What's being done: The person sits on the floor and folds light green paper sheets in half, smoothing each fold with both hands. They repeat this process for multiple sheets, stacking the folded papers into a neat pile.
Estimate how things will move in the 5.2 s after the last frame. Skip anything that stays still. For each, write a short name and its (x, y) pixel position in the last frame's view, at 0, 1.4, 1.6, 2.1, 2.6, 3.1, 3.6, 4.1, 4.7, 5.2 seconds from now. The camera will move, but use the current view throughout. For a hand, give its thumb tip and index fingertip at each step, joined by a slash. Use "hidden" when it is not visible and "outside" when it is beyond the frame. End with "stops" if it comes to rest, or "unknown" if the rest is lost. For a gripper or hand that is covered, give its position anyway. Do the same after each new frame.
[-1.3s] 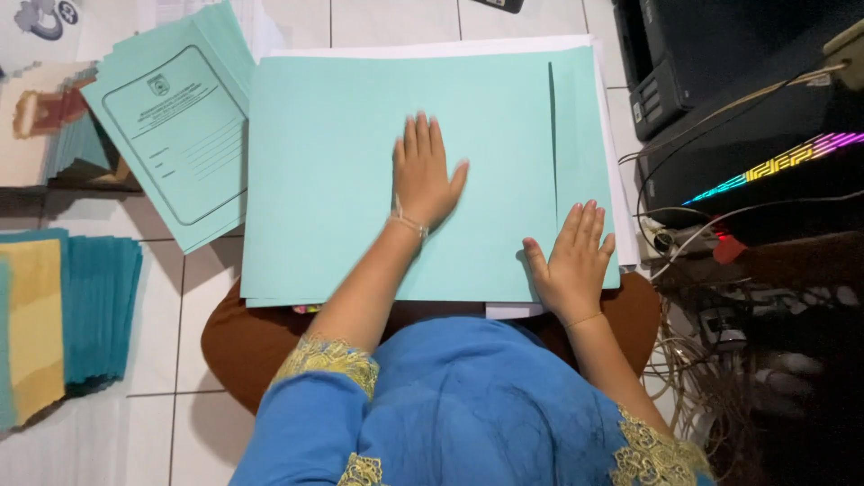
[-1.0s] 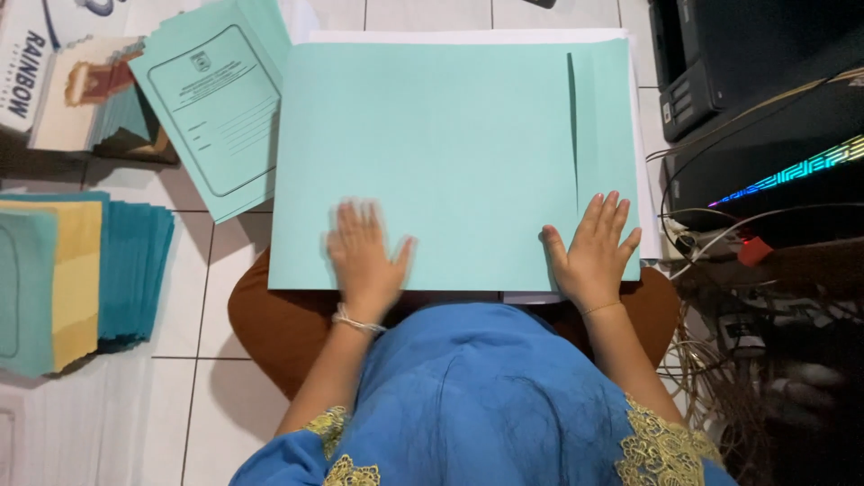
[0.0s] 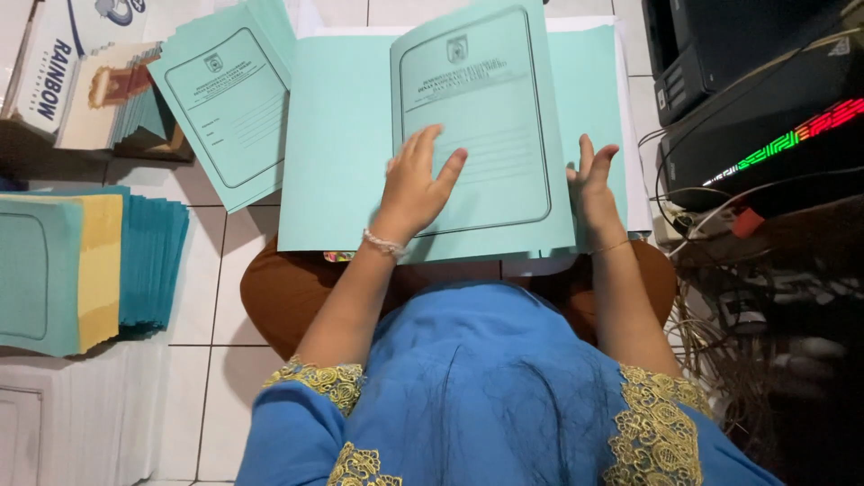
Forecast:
left hand: (465, 153)/(441, 129) (464, 104)/(423, 78) (458, 67)/(422, 43) (473, 230)/(451, 185) (471, 225)/(447, 181) (461, 81)/(431, 55) (476, 237)/(460, 191) (468, 212)/(439, 173) (445, 218)/(419, 179) (448, 209)/(416, 175)
right hand: (624, 155)/(592, 141) (507, 213)/(526, 178) (509, 212)/(529, 177) (495, 156)/(525, 130) (503, 164)/(530, 133) (505, 224)/(527, 189) (492, 62)/(520, 33) (523, 208)/(549, 175) (505, 112)/(531, 88) (505, 195)/(529, 163)

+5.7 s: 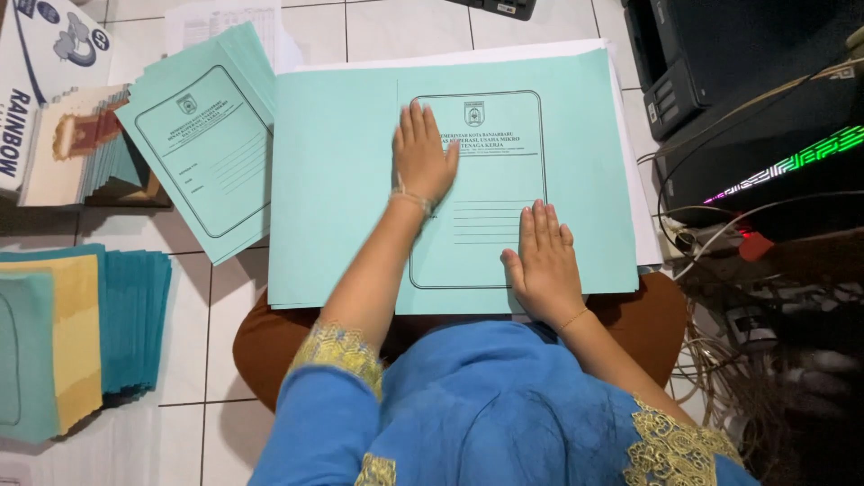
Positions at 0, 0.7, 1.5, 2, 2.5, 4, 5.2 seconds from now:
light green printed folder sheet: (477, 190) (478, 191) (479, 186) (481, 186) (478, 188) (200, 151) (200, 151)
light green printed folder sheet: (340, 186) (340, 186) (340, 186) (340, 186) (340, 186) (340, 186) (436, 184)
left hand: (455, 139)/(427, 108) (469, 273)/(445, 228) (444, 248)/(411, 210) (472, 266)/(457, 225) (403, 302)/(389, 294) (250, 260)/(224, 252) (467, 248)/(423, 201)
right hand: (506, 251)/(525, 212) (489, 121)/(517, 87) (511, 264)/(527, 225) (504, 262)/(511, 225) (576, 281)/(583, 270) (404, 245)/(393, 214) (522, 71)/(564, 44)

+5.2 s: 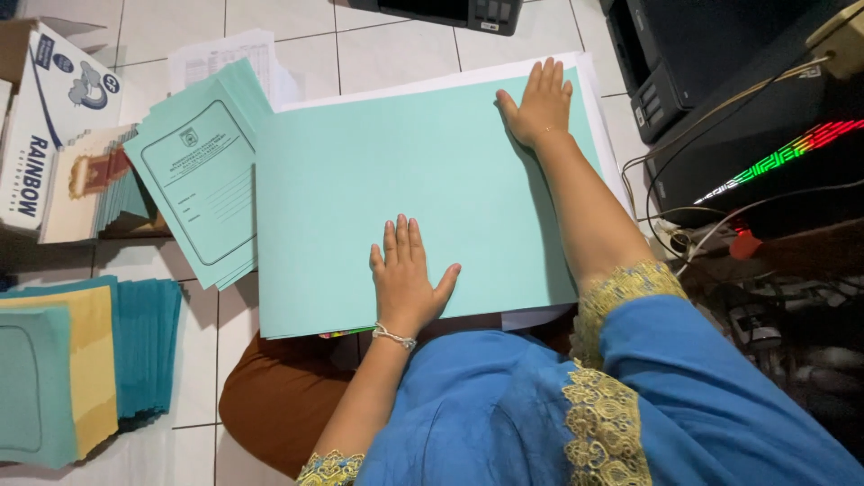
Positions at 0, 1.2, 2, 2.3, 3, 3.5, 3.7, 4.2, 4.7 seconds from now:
light green printed folder sheet: (425, 203) (424, 203) (432, 221) (439, 235) (429, 249) (411, 227) (402, 229) (410, 227) (413, 230)
left hand: (456, 264)/(411, 221) (472, 295)/(446, 247) (490, 318)/(444, 244) (486, 315)/(444, 245) (487, 315)/(444, 245) (484, 317)/(442, 248) (483, 313)/(440, 246) (484, 316)/(441, 248) (491, 312)/(437, 244)
right hand: (501, 91)/(540, 62) (501, 147)/(548, 120) (557, 253)/(604, 205) (565, 252)/(620, 201) (557, 249)/(568, 200) (492, 92)/(525, 68) (501, 160)/(536, 128) (494, 130)/(541, 100) (512, 237)/(560, 199)

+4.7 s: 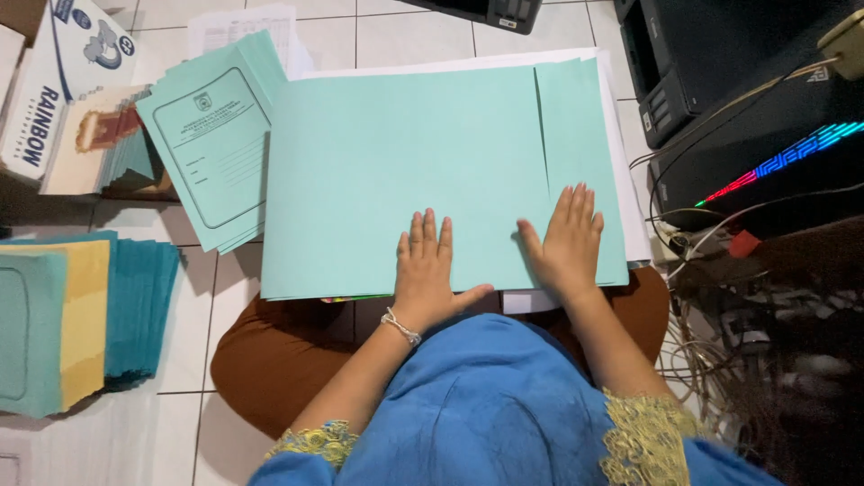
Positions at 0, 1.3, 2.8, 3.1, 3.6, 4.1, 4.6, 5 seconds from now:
light green printed folder sheet: (435, 182) (439, 185) (439, 182) (435, 182) (483, 171) (494, 179) stops
left hand: (493, 291)/(445, 222) (448, 110)/(414, 84) (289, 247)/(240, 251) (257, 265)/(247, 264) (503, 241)/(496, 200) (496, 237)/(462, 191) (494, 238)/(461, 191) (491, 234)/(456, 187)
right hand: (519, 221)/(568, 190) (520, 226)/(568, 196) (524, 254)/(564, 218) (523, 252)/(566, 217) (554, 239)/(564, 212) (596, 217)/(593, 196) (498, 109)/(525, 84) (511, 160)/(537, 135)

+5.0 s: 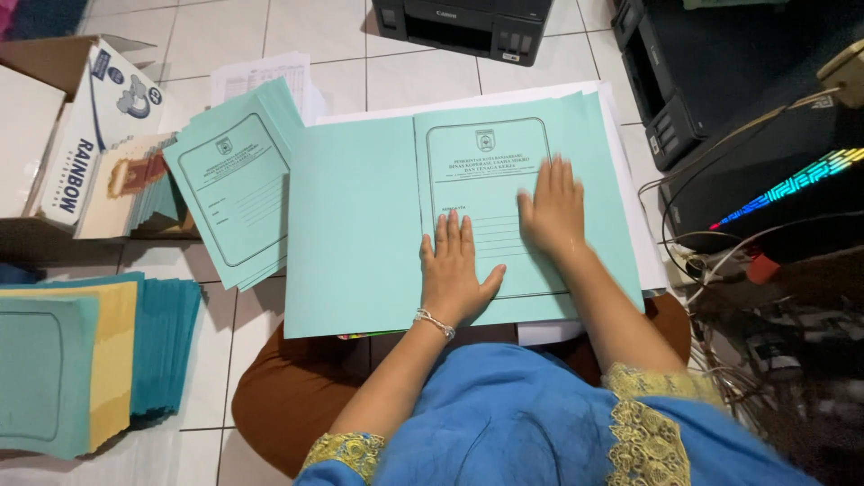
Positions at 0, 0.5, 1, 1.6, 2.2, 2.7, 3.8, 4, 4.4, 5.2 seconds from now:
left hand: (505, 267)/(467, 221) (473, 134)/(440, 109) (498, 292)/(473, 246) (497, 293)/(469, 245) (474, 282)/(450, 242) (475, 277)/(449, 239) (495, 288)/(469, 245) (492, 284)/(467, 241) (491, 282)/(467, 241) (462, 275)/(436, 238)
right hand: (521, 192)/(545, 165) (536, 273)/(555, 240) (514, 217)/(545, 190) (527, 231)/(550, 200) (526, 266)/(547, 232) (516, 142)/(538, 113) (512, 194)/(542, 168) (511, 125)/(534, 98) (544, 256)/(563, 223) (514, 130)/(540, 104)

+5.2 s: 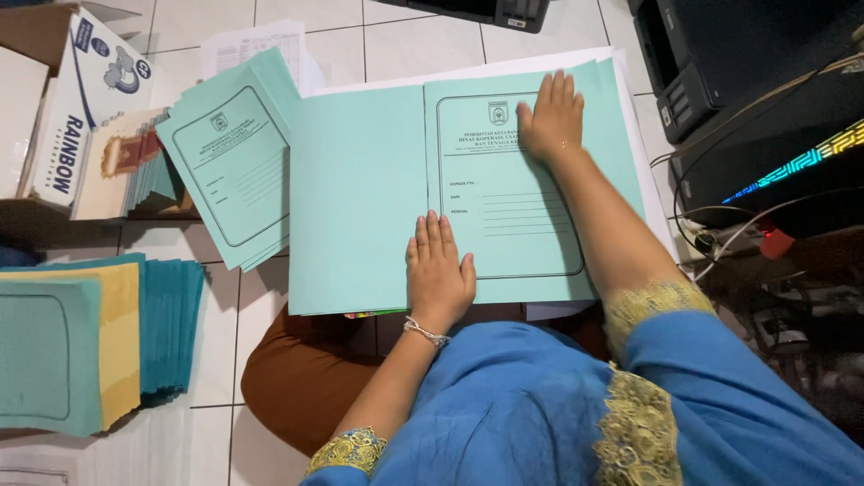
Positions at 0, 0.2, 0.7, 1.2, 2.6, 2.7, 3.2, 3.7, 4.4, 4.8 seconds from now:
light green printed folder sheet: (508, 188) (508, 185) (504, 187) (510, 188) (516, 195) (512, 190) (450, 190) (213, 170) stops
left hand: (469, 256)/(442, 218) (470, 254)/(442, 217) (480, 118)/(449, 91) (505, 274)/(486, 233) (446, 271)/(421, 251) (437, 282)/(417, 271) (390, 290)/(383, 275) (201, 262)/(198, 253) (307, 225)/(260, 211) (491, 250)/(442, 205)
right hand: (522, 103)/(550, 74) (520, 120)/(549, 91) (534, 243)/(558, 207) (518, 189)/(550, 159) (596, 273)/(612, 259) (600, 283)/(615, 276) (547, 281)/(554, 250) (295, 194)/(297, 184) (459, 244)/(449, 215) (565, 247)/(600, 212)

